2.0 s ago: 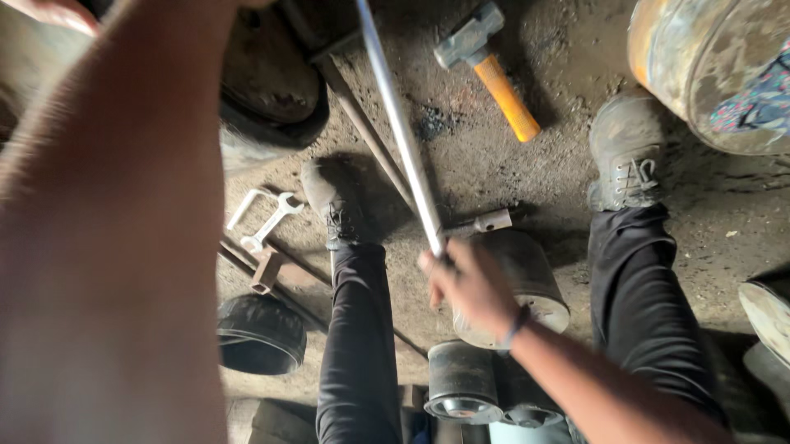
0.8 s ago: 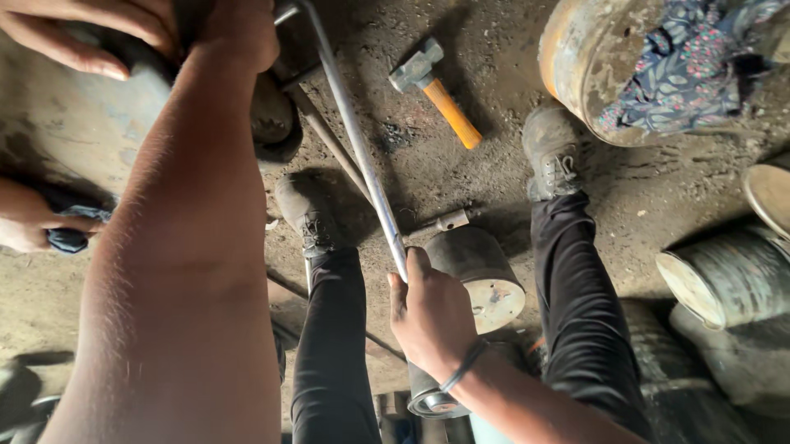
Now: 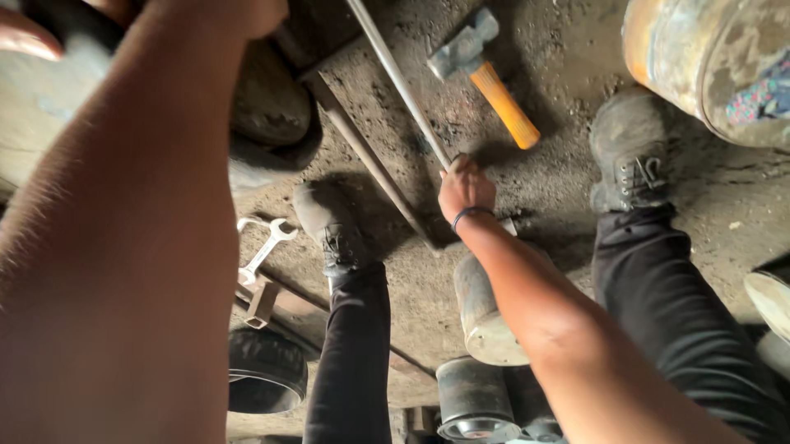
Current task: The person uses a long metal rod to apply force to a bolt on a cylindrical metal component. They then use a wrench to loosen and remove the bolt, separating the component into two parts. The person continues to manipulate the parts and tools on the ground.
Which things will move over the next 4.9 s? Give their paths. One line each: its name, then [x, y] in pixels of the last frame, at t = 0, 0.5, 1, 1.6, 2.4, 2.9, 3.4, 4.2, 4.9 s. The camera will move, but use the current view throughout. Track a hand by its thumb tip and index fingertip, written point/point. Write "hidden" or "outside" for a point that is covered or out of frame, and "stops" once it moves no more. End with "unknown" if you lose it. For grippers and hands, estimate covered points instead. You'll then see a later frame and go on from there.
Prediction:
long silver L-shaped wrench: [400, 84] [395, 168] [368, 163] [393, 78] [391, 200] [377, 174] [386, 130] [390, 126] [372, 166]
left hand: [265, 3]/outside outside [239, 7]/outside outside unknown
right hand: [442, 169]/[460, 167] [432, 300]/[448, 310] [405, 318]/[420, 318] [431, 169]/[456, 171] [412, 359]/[439, 376] [416, 345]/[403, 340] [434, 243]/[446, 243] [450, 271]/[457, 275] [408, 340]/[413, 324]

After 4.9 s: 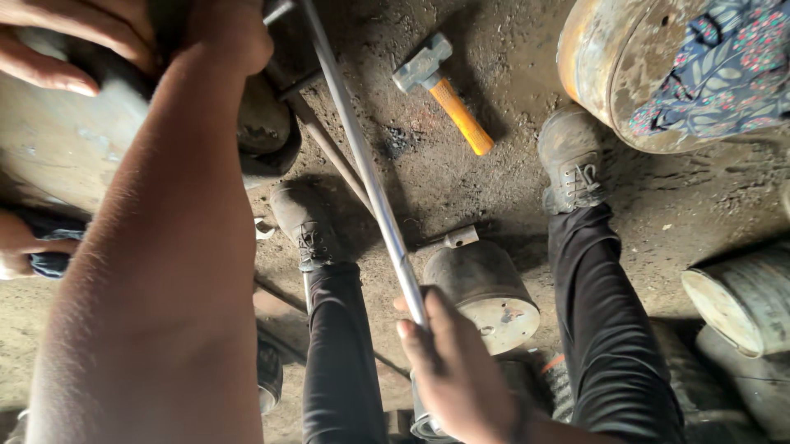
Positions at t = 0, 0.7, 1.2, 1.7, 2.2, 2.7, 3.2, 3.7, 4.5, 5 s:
long silver L-shaped wrench: [370, 179] [375, 102] [379, 158] [381, 142] [378, 102] [390, 141] [330, 222] [363, 156] [379, 135] [371, 149]
left hand: [258, 42]/[255, 21] [259, 34]/[251, 18] [271, 30]/[259, 21] [268, 38]/[267, 17] [274, 40]/[265, 34] [277, 39]/[271, 36] [270, 31]/[260, 22] [257, 48]/[260, 19] [274, 41]/[262, 30] [272, 43]/[265, 28]
right hand: [405, 326]/[408, 314] [415, 185]/[436, 185] [427, 306]/[442, 316] [430, 244]/[440, 255] [412, 174]/[434, 181] [435, 254]/[449, 268] [339, 356]/[354, 371] [404, 270]/[415, 282] [422, 252]/[434, 262] [410, 279]/[422, 297]

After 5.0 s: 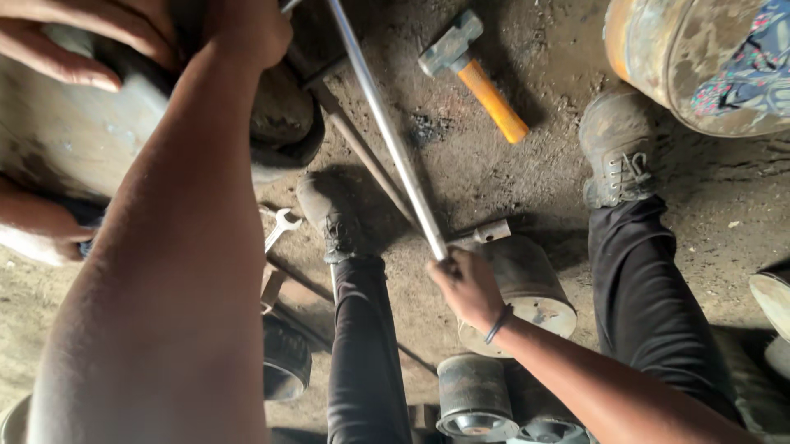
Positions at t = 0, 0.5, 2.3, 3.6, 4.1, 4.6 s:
long silver L-shaped wrench: [389, 136] [357, 214] [391, 193] [410, 176] [394, 164] [393, 83]
right hand: [429, 272]/[442, 291] [354, 362]/[364, 374] [407, 325]/[424, 354] [439, 291]/[462, 311] [423, 295]/[434, 301] [433, 175]/[449, 176]

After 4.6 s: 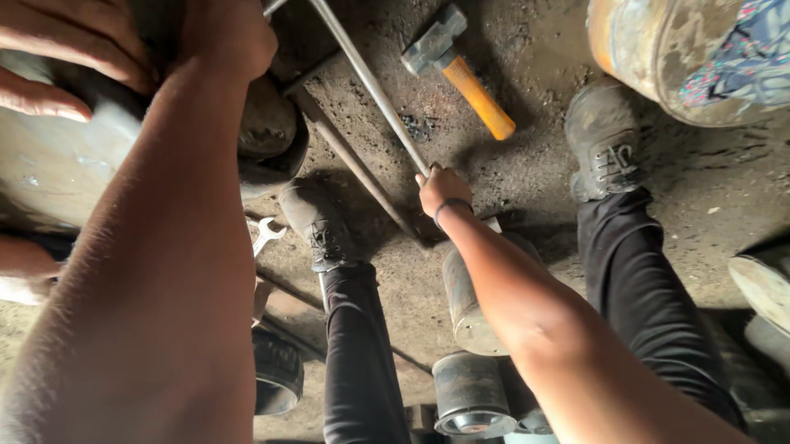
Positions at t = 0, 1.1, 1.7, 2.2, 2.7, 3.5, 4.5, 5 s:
long silver L-shaped wrench: [373, 89] [381, 132] [383, 113] [377, 140] [386, 94] [379, 142] [414, 168] [384, 197]
left hand: [257, 34]/[254, 7] [254, 40]/[262, 19] [270, 47]/[273, 28] [268, 24]/[259, 1] [263, 28]/[249, 25] [262, 35]/[254, 23] unknown
right hand: [417, 178]/[433, 179] [421, 234]/[435, 241] [419, 213]/[434, 215] [420, 275]/[442, 289] [419, 161]/[437, 162] [422, 263]/[436, 274] [438, 272]/[467, 287] [398, 302]/[427, 329]

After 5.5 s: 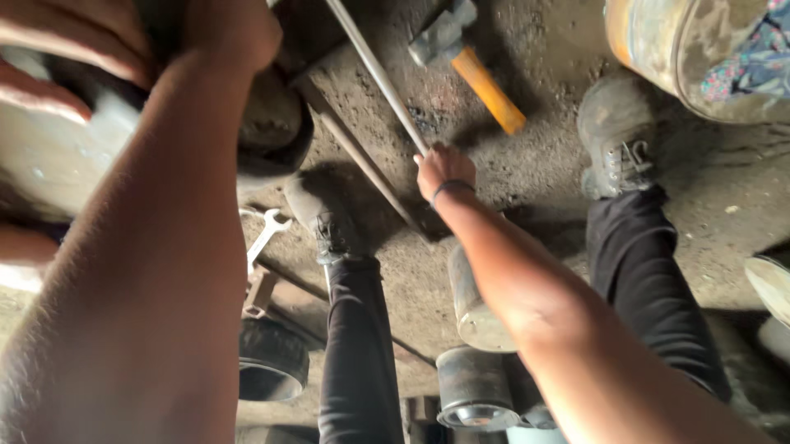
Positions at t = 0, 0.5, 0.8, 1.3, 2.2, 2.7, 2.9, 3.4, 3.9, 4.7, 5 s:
long silver L-shaped wrench: [378, 76] [386, 120] [452, 169] outside [372, 43] outside outside stops
long rusty bar with socket end: [334, 127] [334, 127] [334, 127] [334, 127] [334, 127] [269, 99] [281, 87] [318, 55] [320, 60] [365, 75] [344, 131]
left hand: [261, 36]/[260, 7] [291, 28]/outside [363, 90]/[365, 81] outside [340, 183]/[334, 178] [329, 130]/[322, 129] [335, 124]/[331, 117] [359, 107]/[351, 99] [361, 109]/[352, 99] [386, 101]/[370, 91] [360, 172]/[343, 143]
right hand: [416, 162]/[434, 166] [420, 221]/[432, 227] [447, 203]/[441, 208] outside [400, 184]/[409, 179] [415, 147]/[412, 137] [382, 137]/[387, 124] [373, 139]/[389, 131] [361, 135]/[373, 139] [380, 103]/[381, 97] [360, 123]/[349, 109]

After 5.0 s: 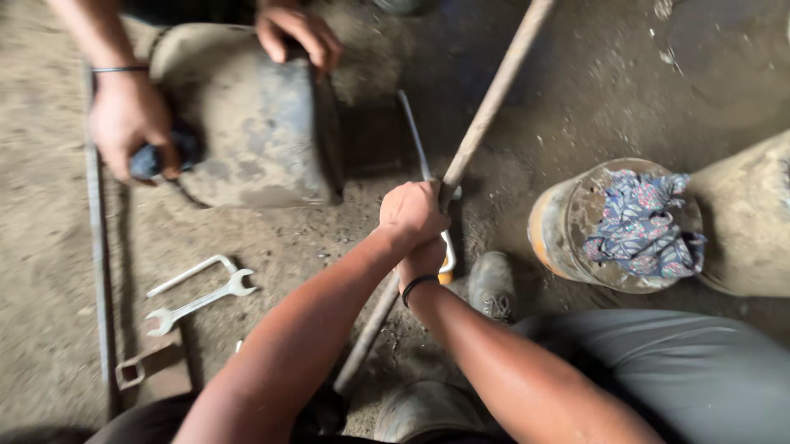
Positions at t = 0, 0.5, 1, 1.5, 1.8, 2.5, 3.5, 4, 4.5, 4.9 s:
long rusty bar with socket end: [444, 191] outside outside [754, 384] [627, 377] [634, 289] [658, 301] stops
large dusty cylindrical component with studs: [241, 117] [241, 117] [241, 117] [241, 117] [241, 117] [241, 117] [241, 117] [260, 141] [316, 171] [288, 194]
left hand: [441, 217]/[438, 198] [418, 230]/[397, 196] [342, 183]/[292, 158] [336, 171]/[314, 144] [339, 164]/[321, 142] [339, 207]/[329, 188] [212, 180]/[186, 196] [217, 192]/[197, 207] [254, 192]/[216, 218] [224, 228]/[214, 269]
right hand: [417, 220]/[411, 212] [367, 236]/[387, 213] outside [615, 353]/[618, 354] [544, 359]/[542, 366] [487, 314]/[490, 320] [391, 181]/[397, 168] [370, 199]/[379, 192] [415, 267]/[416, 262] [419, 237]/[421, 226]

